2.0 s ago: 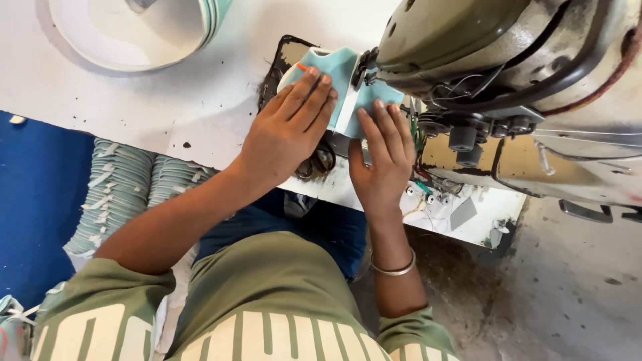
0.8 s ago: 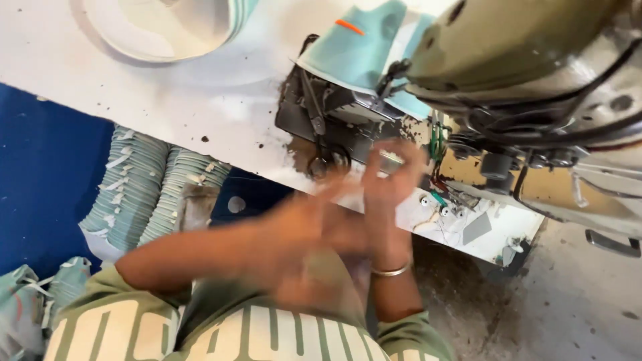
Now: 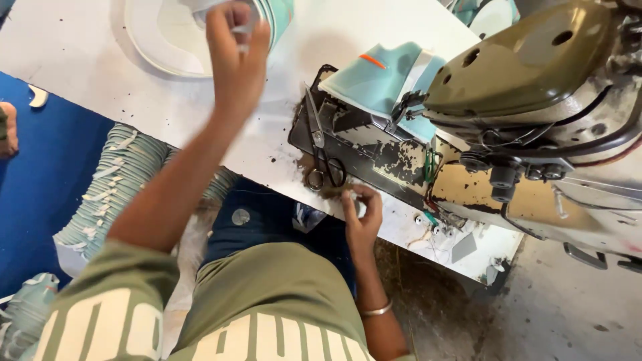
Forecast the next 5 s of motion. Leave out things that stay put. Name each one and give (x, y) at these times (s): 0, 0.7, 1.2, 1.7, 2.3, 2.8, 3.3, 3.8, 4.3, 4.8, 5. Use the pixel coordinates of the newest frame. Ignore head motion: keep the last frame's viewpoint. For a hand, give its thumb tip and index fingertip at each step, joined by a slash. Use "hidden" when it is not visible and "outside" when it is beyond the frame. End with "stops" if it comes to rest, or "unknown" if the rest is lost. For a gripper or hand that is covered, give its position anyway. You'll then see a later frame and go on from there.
light blue shoe upper with white tape: (193, 32) (183, 23) (287, 174) (289, 176) (291, 176) (290, 177) (311, 242) (379, 194) (381, 150) (388, 136) (381, 132)
left hand: (265, 30)/(252, 21) (204, 62)/(195, 38) (288, 222)/(296, 204) (294, 209)/(293, 203) (298, 212)/(301, 202) (300, 204)/(300, 204) (317, 251)/(319, 239) (384, 175)/(390, 164) (389, 122)/(384, 110) (373, 135)/(370, 106) (366, 159)/(373, 121)
right hand: (345, 194)/(352, 190) (334, 213)/(336, 209) (300, 231)/(306, 221) (309, 245)/(308, 237) (310, 218)/(306, 221) (310, 231)/(306, 229) (332, 254)/(357, 236) (397, 178)/(411, 172) (401, 129)/(409, 116) (431, 166)/(441, 170) (389, 179)/(403, 157)

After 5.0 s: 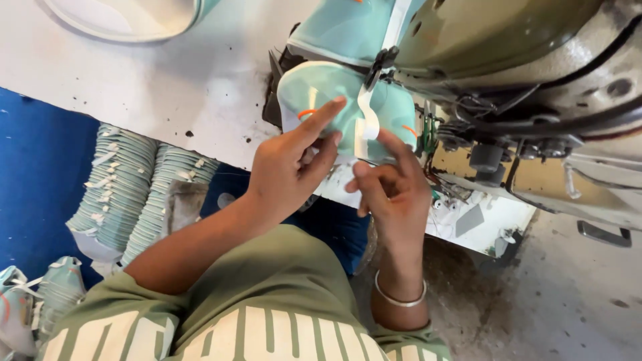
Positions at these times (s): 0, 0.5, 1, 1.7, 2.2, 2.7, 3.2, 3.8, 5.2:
light blue shoe upper with white tape: (353, 30) (353, 30) (353, 30) (353, 30) (353, 30) (353, 30) (353, 30) (307, 9) (280, 38)
light blue shoe upper with white tape: (349, 110) (350, 110) (347, 110) (345, 111) (349, 105) (347, 92) (358, 88) (356, 80) (365, 86)
left hand: (335, 143)/(337, 97) (336, 128)/(357, 99) (332, 129)/(349, 100) (344, 131)/(346, 102) (349, 114)/(352, 79) (361, 100)/(367, 53) (367, 49)/(356, 48) (363, 69)/(360, 56) (339, 72)/(354, 59)
right hand: (367, 165)/(384, 136) (335, 178)/(349, 149) (318, 179)/(348, 148) (330, 179)/(367, 154) (372, 131)/(390, 106) (387, 112)/(398, 94) (491, 185)/(521, 189) (558, 231)/(546, 220) (368, 120)/(393, 91)

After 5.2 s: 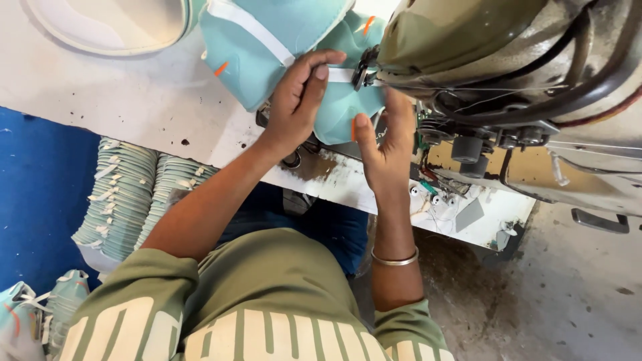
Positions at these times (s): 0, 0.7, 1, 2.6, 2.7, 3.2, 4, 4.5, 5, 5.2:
light blue shoe upper with white tape: (263, 42) (283, 97) (277, 106) hidden hidden hidden hidden hidden hidden hidden
light blue shoe upper with white tape: (349, 85) (355, 109) (355, 109) (356, 71) (362, 59) (352, 43) stops
light blue shoe upper with white tape: (108, 22) (108, 22) (108, 22) (108, 22) (108, 22) (108, 22) (42, 21) (242, 167) stops
black-handled scissors: (289, 152) (298, 179) (330, 211) (296, 148) stops
left hand: (324, 73)/(338, 59) (267, 126)/(221, 79) (263, 144)/(256, 121) (334, 82)/(351, 56) (338, 76)/(353, 51) (262, 59)/(276, 19) (79, 38)/outside (256, 216)/(260, 197) (259, 202)/(260, 191) (259, 211)/(262, 198)
right hand: (355, 119)/(379, 88) (297, 191)/(305, 180) (327, 248)/(328, 243) (375, 120)/(380, 94) (378, 115)/(383, 89) (354, 143)/(357, 139) (288, 174)/(294, 158) (269, 221)/(275, 210) (291, 218)/(286, 218) (283, 212)/(279, 217)

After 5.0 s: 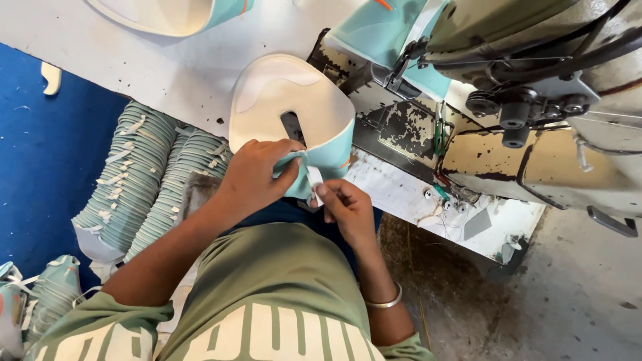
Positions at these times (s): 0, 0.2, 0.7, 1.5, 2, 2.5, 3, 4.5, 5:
light blue shoe upper with white tape: (293, 125) (293, 127) (286, 133) (348, 225) (392, 114) (384, 94) (394, 63) (387, 73) (385, 63)
left hand: (299, 163)/(301, 154) (299, 171)/(303, 160) (300, 166)/(296, 164) (357, 224)/(361, 215) (403, 84)/(399, 68) (397, 68)/(395, 44) (374, 94)/(377, 54) (383, 89)/(385, 68) (397, 68)/(394, 38)
right hand: (322, 188)/(316, 189) (315, 181)/(310, 188) (310, 195)/(306, 194) (360, 230)/(385, 225) (404, 103)/(442, 92) (412, 78)/(422, 69) (424, 114)/(432, 116) (407, 110)/(433, 87) (417, 90)/(433, 70)

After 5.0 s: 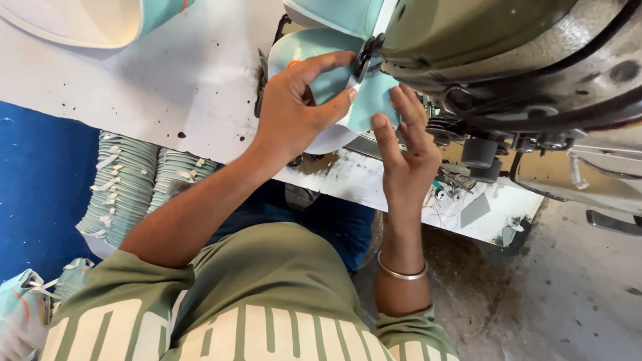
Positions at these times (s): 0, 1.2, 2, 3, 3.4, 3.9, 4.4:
light blue shoe upper with white tape: (341, 14) (341, 14) (341, 14) (341, 14) (341, 14) (277, 81) (216, 186)
light blue shoe upper with white tape: (339, 88) (348, 77) (355, 74) (357, 67) (363, 92) stops
black-handled scissors: (265, 80) (265, 80) (265, 80) (265, 80) (265, 80) (321, 184) (329, 183)
left hand: (352, 95)/(347, 60) (383, 37)/(367, 29) (348, 65)/(352, 48) (351, 60)/(352, 42) (311, 161)/(312, 144) (268, 115)/(219, 75) (231, 202)/(224, 192)
right hand: (377, 117)/(395, 91) (616, 209)/(626, 201) (346, 113)/(391, 66) (365, 106)/(396, 67) (346, 173)/(354, 175) (319, 202)/(326, 213) (324, 211)/(328, 213)

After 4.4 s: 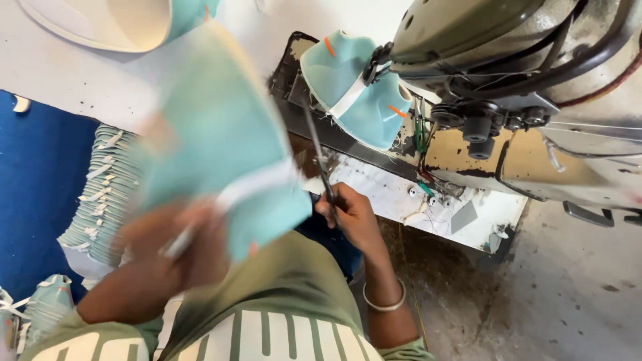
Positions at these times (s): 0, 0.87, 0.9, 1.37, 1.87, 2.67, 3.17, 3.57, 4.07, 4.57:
light blue shoe upper with white tape: (356, 92) (353, 72) (352, 68) (356, 37) (345, 43) stops
light blue shoe upper with white tape: (118, 22) (118, 22) (118, 22) (118, 22) (91, 15) (230, 136) (244, 146) (239, 149) (229, 146) (234, 251)
black-handled scissors: (324, 172) (308, 126) stops
left hand: (234, 180)/(230, 164) (331, 81)/(346, 59) (331, 78)/(346, 55) (333, 52)/(348, 27) outside (237, 172)/(237, 158) (254, 191)/(258, 178) (260, 194)/(258, 185) (241, 173)/(237, 166) (253, 257)/(249, 246)
right hand: (319, 202)/(324, 205) (373, 118)/(374, 93) (372, 117)/(374, 92) (381, 98)/(382, 67) (331, 145)/(336, 139) (278, 216)/(262, 212) (281, 203)/(273, 204) (271, 194)/(265, 200) (268, 216)/(267, 195) (265, 258)/(292, 232)

